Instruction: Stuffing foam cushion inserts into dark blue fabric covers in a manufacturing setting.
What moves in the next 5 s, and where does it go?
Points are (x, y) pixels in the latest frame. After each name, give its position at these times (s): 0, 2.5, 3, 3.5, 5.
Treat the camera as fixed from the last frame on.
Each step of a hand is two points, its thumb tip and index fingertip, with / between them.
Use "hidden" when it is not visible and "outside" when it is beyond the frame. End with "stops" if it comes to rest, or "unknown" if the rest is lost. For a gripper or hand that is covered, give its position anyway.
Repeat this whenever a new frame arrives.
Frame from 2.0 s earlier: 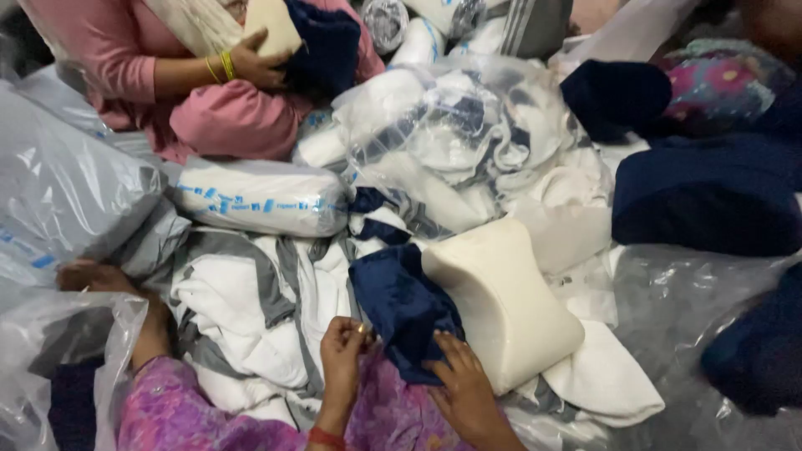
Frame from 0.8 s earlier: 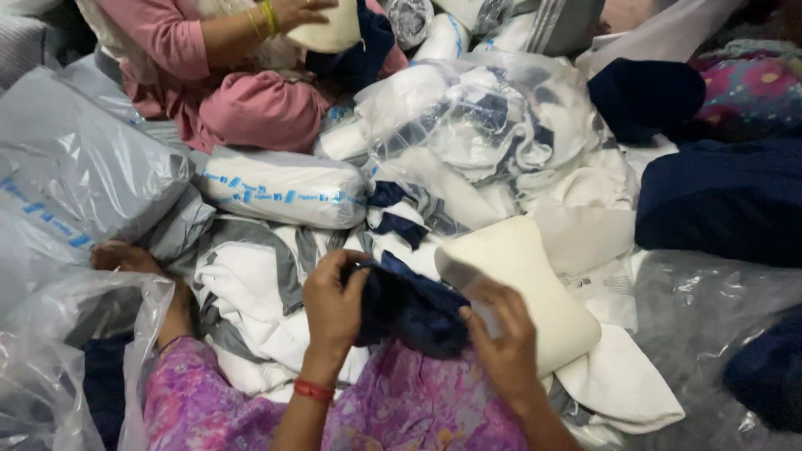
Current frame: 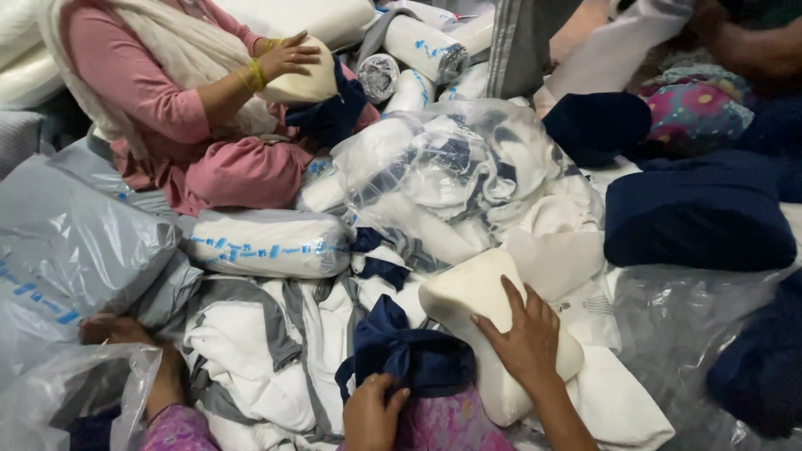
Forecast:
dark blue fabric cover: (403, 351) (390, 371) (388, 370) (385, 369) (395, 369)
left hand: (406, 391)/(396, 385) (426, 405)/(415, 405) unknown
right hand: (474, 319)/(507, 277) (459, 353)/(498, 304) (459, 350)/(497, 302) (456, 349)/(492, 302) (455, 351)/(490, 307)

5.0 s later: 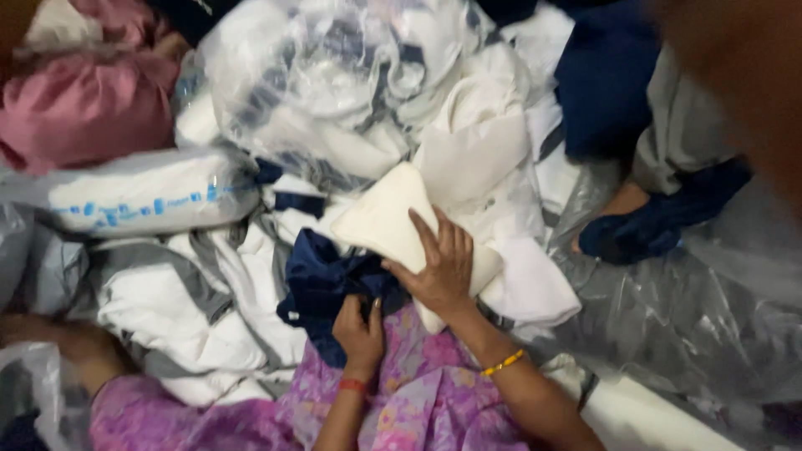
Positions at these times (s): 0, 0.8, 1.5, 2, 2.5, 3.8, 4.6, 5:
dark blue fabric cover: (332, 286) (334, 283) (334, 273) (308, 248) (308, 218) (333, 244) (337, 235) (363, 254)
cream foam cushion insert: (403, 236) (413, 238) (382, 360) (375, 322) (388, 286) (402, 287) (388, 281) (418, 277)
left hand: (377, 300)/(366, 304) (379, 298)/(367, 305) (308, 289)/(306, 282) (298, 283)/(294, 271) (266, 301)/(262, 292) (331, 316)/(300, 314) (349, 310)/(334, 319) (410, 337)/(401, 330)
right hand: (384, 263)/(413, 208) (393, 265)/(422, 205) (411, 377)/(370, 316) (369, 378)/(328, 297) (384, 310)/(368, 247) (408, 287)/(420, 244) (375, 308)/(394, 238) (400, 259)/(419, 225)

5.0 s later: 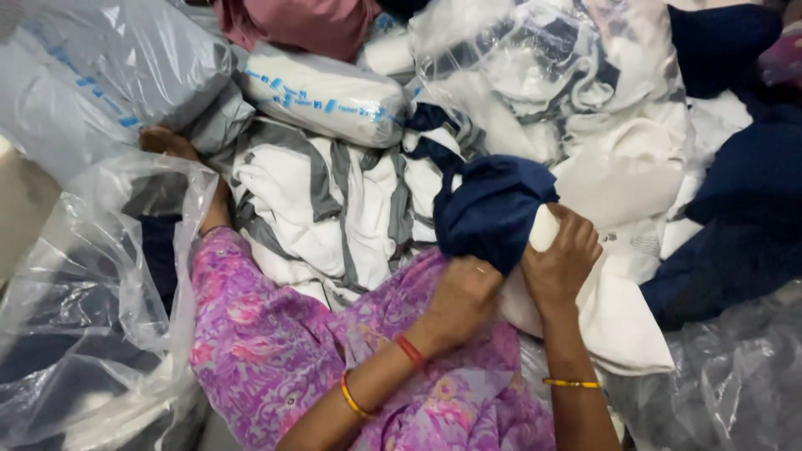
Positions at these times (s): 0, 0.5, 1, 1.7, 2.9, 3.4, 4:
dark blue fabric cover: (491, 207) (491, 200) (453, 187) (461, 181) (466, 178) (472, 179) (460, 176)
cream foam cushion insert: (526, 251) (525, 255) (462, 278) (469, 277) (477, 269) (475, 273) (474, 279)
left hand: (496, 297)/(492, 287) (465, 285)/(450, 268) (449, 242)/(407, 192) (459, 235)/(427, 211) (469, 225)/(436, 207) (465, 231)/(433, 211) (488, 235)/(458, 212)
right hand: (518, 228)/(554, 206) (527, 239)/(567, 197) (510, 234)/(541, 210) (500, 256)/(514, 236) (487, 341)/(498, 326) (558, 269)/(569, 246) (512, 210)/(512, 208)

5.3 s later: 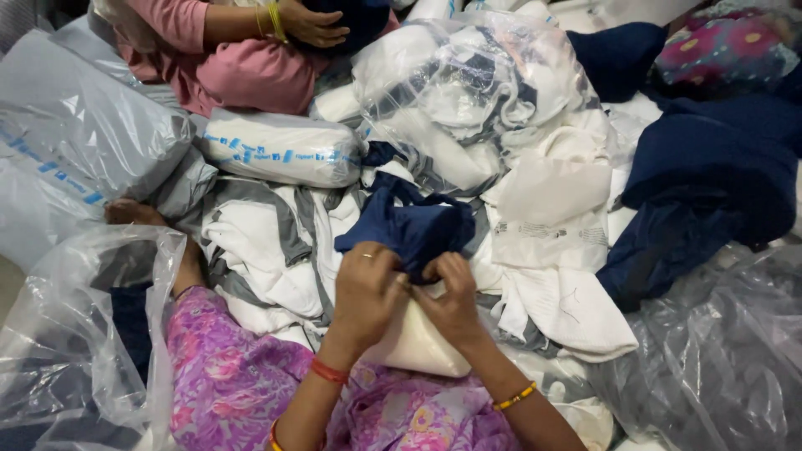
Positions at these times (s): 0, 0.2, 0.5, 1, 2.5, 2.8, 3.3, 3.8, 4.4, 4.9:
dark blue fabric cover: (411, 228) (382, 233) (373, 245) (395, 191) (365, 208) (367, 217) (383, 222) (365, 216) (372, 225) (345, 228)
cream foam cushion insert: (414, 319) (402, 311) (402, 328) (415, 274) (405, 296) (407, 298) (409, 286) (403, 297) (409, 287) (390, 299)
left hand: (404, 281)/(395, 266) (392, 256)/(362, 227) (365, 270)/(350, 250) (383, 255)/(368, 245) (358, 275)/(353, 266) (366, 262)/(365, 273) (435, 300)/(417, 297) (389, 267)/(379, 270) (424, 305)/(407, 293) (390, 288)/(320, 264)
right hand: (412, 287)/(432, 281) (383, 319)/(392, 298) (416, 289)/(428, 251) (402, 257)/(450, 194) (392, 280)/(433, 200) (385, 275)/(423, 206) (447, 221)/(448, 193) (397, 280)/(418, 216) (419, 245)/(431, 222) (404, 273)/(406, 239)

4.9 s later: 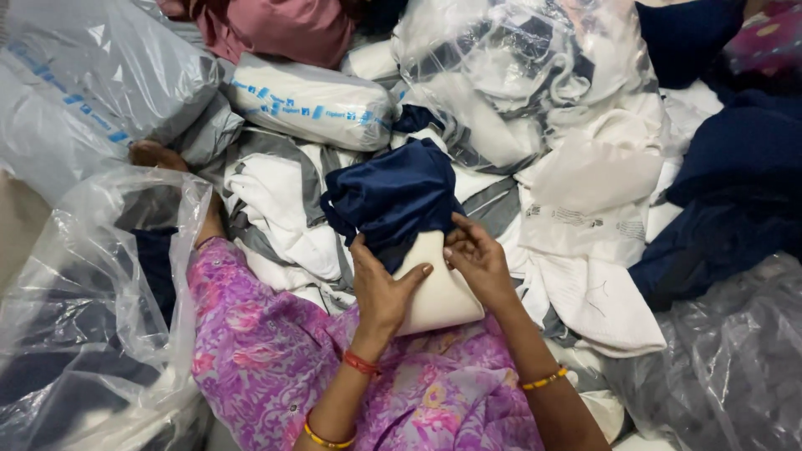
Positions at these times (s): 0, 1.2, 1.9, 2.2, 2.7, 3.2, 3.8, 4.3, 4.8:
dark blue fabric cover: (391, 197) (402, 216) (401, 245) (395, 256) (412, 240) (418, 220) (456, 200) (463, 198) (433, 200)
cream foam cushion insert: (429, 276) (412, 291) (407, 312) (401, 319) (412, 310) (439, 303) (464, 269) (452, 286) (427, 268)
left hand: (431, 265)/(361, 231) (384, 267)/(356, 244) (350, 257)/(354, 253) (341, 213)/(336, 210) (346, 245)/(362, 230) (434, 302)/(419, 298) (391, 252)/(376, 231) (407, 263)/(397, 232) (417, 267)/(380, 234)
right hand: (446, 251)/(452, 217) (404, 296)/(432, 280) (427, 311)/(431, 305) (412, 336)/(419, 329) (422, 314)/(445, 306) (458, 283)/(483, 260) (472, 286)/(523, 223) (496, 287)/(525, 235) (502, 280)/(496, 262)

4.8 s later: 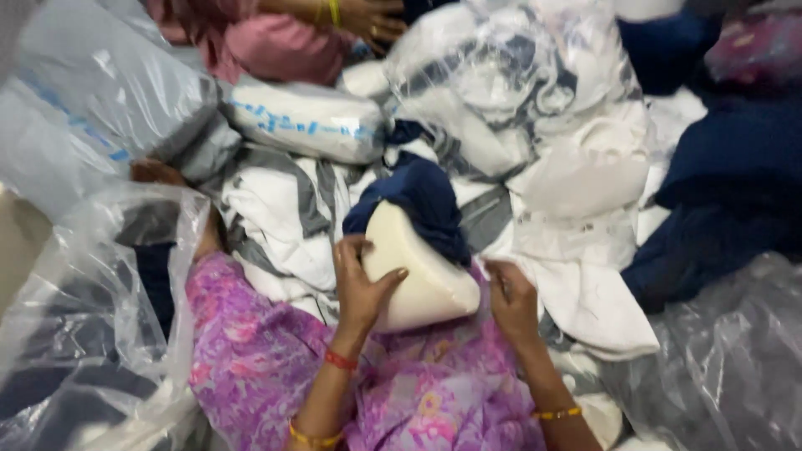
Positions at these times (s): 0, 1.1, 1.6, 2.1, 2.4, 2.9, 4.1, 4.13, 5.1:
dark blue fabric cover: (420, 203) (449, 213) (453, 214) (455, 205) (477, 207) (459, 208) (413, 205) (415, 201) (418, 224)
cream foam cushion insert: (416, 269) (449, 298) (445, 294) (486, 288) (487, 287) (474, 286) (396, 277) (397, 275) (415, 295)
left hand: (406, 269)/(369, 238) (445, 261)/(413, 253) (411, 257)/(405, 253) (468, 257)/(460, 259) (463, 269)/(453, 243) (463, 258)/(468, 255) (462, 253)/(452, 242) (462, 255)/(451, 244) (374, 260)/(353, 211)
right hand: (491, 280)/(484, 263) (477, 259)/(476, 254) (457, 279)/(486, 260) (457, 275)/(463, 256) (467, 269)/(485, 248) (475, 255)/(489, 233) (427, 300)/(419, 273) (428, 303)/(420, 274) (429, 265)/(425, 247)

